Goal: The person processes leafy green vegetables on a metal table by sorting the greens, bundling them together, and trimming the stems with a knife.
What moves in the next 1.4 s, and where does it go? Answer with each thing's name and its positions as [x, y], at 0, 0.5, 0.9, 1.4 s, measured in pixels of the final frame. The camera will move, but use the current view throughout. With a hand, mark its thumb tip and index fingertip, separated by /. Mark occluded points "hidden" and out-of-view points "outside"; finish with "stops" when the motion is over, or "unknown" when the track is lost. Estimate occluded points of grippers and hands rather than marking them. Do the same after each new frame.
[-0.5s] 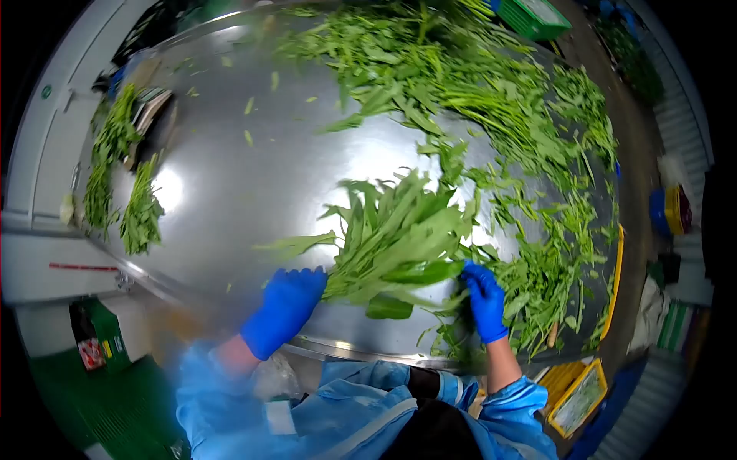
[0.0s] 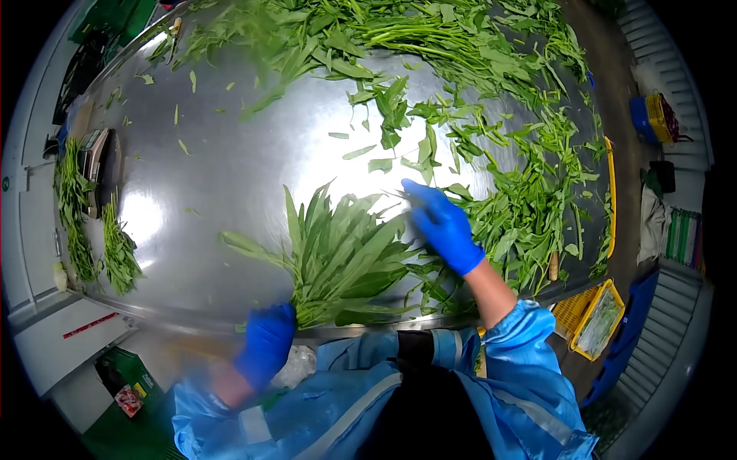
bunch of leafy greens: [340, 260] [342, 261] [329, 195] [238, 194]
left hand: [279, 320]/[282, 318] [274, 318]/[278, 313] [268, 326]/[265, 297] [183, 254]/[180, 225]
right hand: [418, 212]/[412, 187] [386, 188]/[374, 178] [464, 200]/[459, 189] [487, 185]/[489, 166]

